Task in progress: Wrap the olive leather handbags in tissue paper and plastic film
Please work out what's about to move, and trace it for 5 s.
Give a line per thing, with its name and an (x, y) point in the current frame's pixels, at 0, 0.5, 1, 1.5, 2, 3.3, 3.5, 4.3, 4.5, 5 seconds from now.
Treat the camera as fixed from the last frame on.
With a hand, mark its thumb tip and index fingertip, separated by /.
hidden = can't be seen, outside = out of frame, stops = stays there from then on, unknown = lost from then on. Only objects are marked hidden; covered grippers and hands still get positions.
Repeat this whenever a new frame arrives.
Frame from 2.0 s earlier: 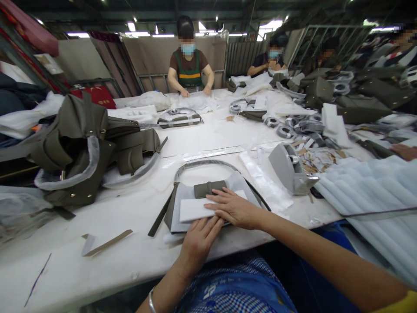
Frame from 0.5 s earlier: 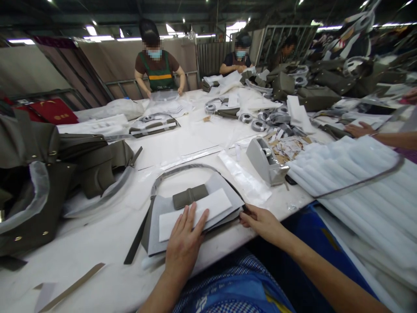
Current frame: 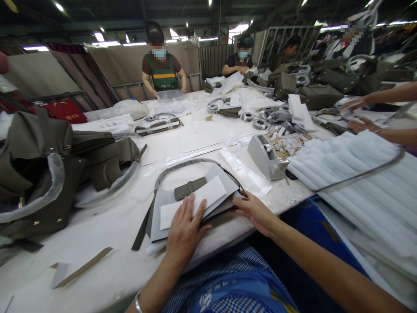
olive handbag with tissue and white foam pad: (192, 200) (185, 192) (182, 193) (182, 192) (183, 193) (190, 197) stops
clear plastic film strip: hidden hidden (244, 174) (236, 213) (230, 219) (228, 216) (227, 214) (204, 170) (208, 180) (209, 181)
left hand: (203, 221)/(204, 201) (181, 211)/(179, 193) (180, 211)/(177, 193) (180, 210)/(177, 192) (184, 213)/(187, 194) (209, 213)/(210, 198) (209, 213)/(210, 198) (208, 209)/(207, 198) (205, 210)/(207, 198) (205, 210)/(213, 193)
right hand: (232, 197)/(230, 191) (242, 185)/(237, 177) (242, 177)/(240, 179) (226, 209)/(226, 190) (214, 195)/(208, 194) (197, 170)/(201, 169) (196, 168)/(199, 164) (202, 161)/(199, 163) (217, 184)/(206, 187) (223, 202)/(212, 204)

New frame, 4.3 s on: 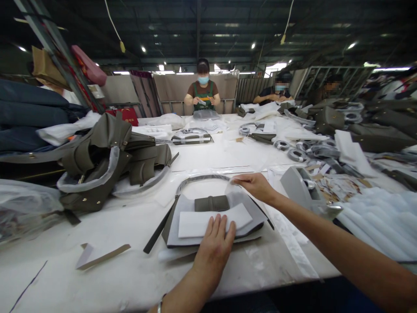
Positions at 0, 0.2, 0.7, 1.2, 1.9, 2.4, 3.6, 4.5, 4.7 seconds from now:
clear plastic film strip: (235, 191) (239, 203) (240, 205) (241, 213) (242, 215) (239, 209) (227, 176) (236, 203) (237, 210)
left hand: (231, 237)/(233, 224) (228, 236)/(232, 223) (229, 236)/(241, 220) (231, 239)/(243, 223) (229, 239)/(239, 222) (229, 238)/(235, 220) stops
right hand: (234, 181)/(230, 183) (249, 211)/(236, 210) (254, 235)/(241, 233) (277, 250)/(263, 242) (262, 241)/(251, 230) (240, 219)/(233, 217) (219, 178)/(220, 180) (251, 222)/(228, 216) (250, 229)/(233, 222)

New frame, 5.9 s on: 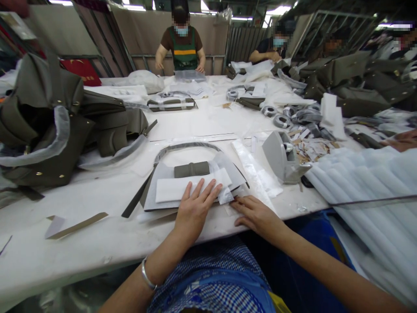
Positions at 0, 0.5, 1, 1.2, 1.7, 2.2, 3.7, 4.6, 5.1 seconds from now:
clear plastic film strip: (222, 183) (222, 184) (222, 184) (223, 184) (222, 180) (221, 179) (219, 175) (221, 178) (221, 177)
right hand: (234, 220)/(229, 204) (240, 207)/(226, 201) (231, 206)/(227, 205) (233, 207)/(228, 203) (236, 216)/(230, 218) (235, 206)/(227, 210) (218, 180)/(218, 180) (292, 141)/(290, 147) (327, 172)/(325, 178)

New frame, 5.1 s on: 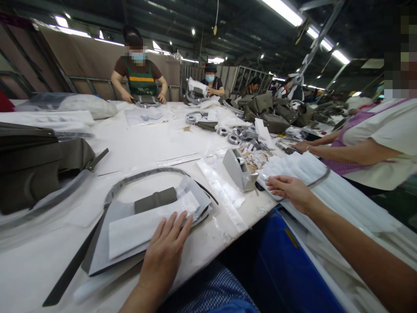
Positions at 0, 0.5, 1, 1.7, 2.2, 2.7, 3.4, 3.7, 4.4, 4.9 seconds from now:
clear plastic film strip: (190, 202) (190, 202) (188, 203) (187, 205) (185, 203) (181, 200) (186, 201) (185, 201) (190, 202) (187, 200)
left hand: (178, 235)/(192, 217) (178, 236)/(193, 217) (181, 234)/(193, 218) (187, 235)/(190, 217) (190, 226)/(190, 218) stops
right hand: (268, 178)/(268, 182) (263, 192)/(264, 193) (225, 232)/(233, 226) (192, 222)/(197, 219) (199, 214)/(199, 219) (191, 210)/(191, 212) (176, 196)/(178, 190) (190, 213)/(170, 190) (184, 199)/(179, 193) (192, 226)/(186, 211)

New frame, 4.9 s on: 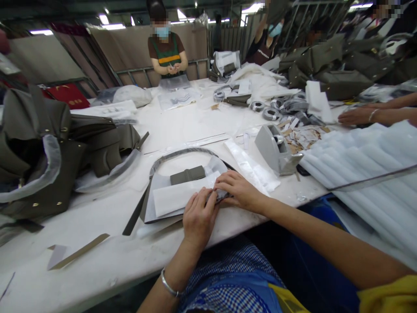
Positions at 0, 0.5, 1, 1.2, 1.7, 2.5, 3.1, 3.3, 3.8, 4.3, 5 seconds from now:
olive handbag with tissue and white foam pad: (187, 189) (189, 185) (194, 178) (189, 179) (183, 175) (180, 169) (174, 157) (175, 153) (199, 178) (198, 191) (204, 193)
clear plastic film strip: (214, 177) (215, 173) (218, 168) (216, 165) (205, 157) (199, 151) (193, 134) (196, 132) (225, 165) (239, 179) (239, 179)
clear plastic film strip: hidden hidden hidden hidden (249, 171) (232, 217) (201, 214) (201, 214) (207, 239) (210, 223) (170, 168)
left hand: (217, 202)/(217, 191) (195, 208)/(204, 192) (176, 208)/(184, 193) (182, 209)/(182, 191) (171, 203)/(167, 187) (170, 201)/(162, 187) (160, 187)/(148, 173) (162, 182)/(152, 168) (190, 208)/(192, 195) (193, 220)/(198, 208) (194, 224)/(201, 211)
right hand: (219, 201)/(213, 188) (227, 193)/(216, 184) (224, 202)/(225, 200) (211, 203)/(216, 198) (245, 182)/(241, 171) (221, 211)/(220, 192) (187, 188)/(190, 166) (187, 213)/(187, 191) (191, 224)/(193, 222) (173, 162)/(176, 161) (167, 168)/(172, 167)

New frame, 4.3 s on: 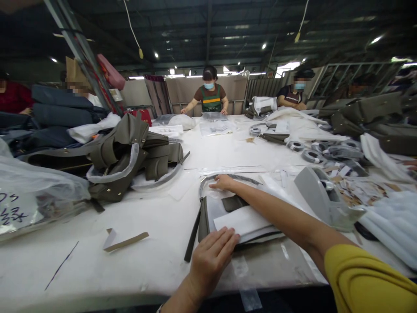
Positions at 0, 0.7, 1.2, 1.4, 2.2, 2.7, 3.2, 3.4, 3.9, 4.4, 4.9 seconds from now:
olive handbag with tissue and white foam pad: (240, 217) (247, 221) (250, 220) (250, 221) (250, 219) (252, 221) (253, 220) (253, 220) stops
clear plastic film strip: (238, 261) (217, 188) (224, 221) (225, 228) (227, 233) (228, 236) (232, 238) (231, 238) (232, 239) (232, 237) (234, 240)
left hand: (231, 247)/(240, 236) (234, 252)/(242, 240) (233, 252)/(239, 239) (232, 253)/(235, 240) (234, 258)/(234, 236) (232, 256)/(237, 237) stops
right hand: (210, 183)/(212, 182) (216, 188)/(218, 188) (236, 232)/(228, 233) (240, 239)/(232, 241) (246, 297)/(238, 283) (243, 297)/(235, 297) outside (258, 273)/(246, 266) (253, 259)/(243, 258) (258, 270)/(246, 264) (245, 292)/(234, 289)

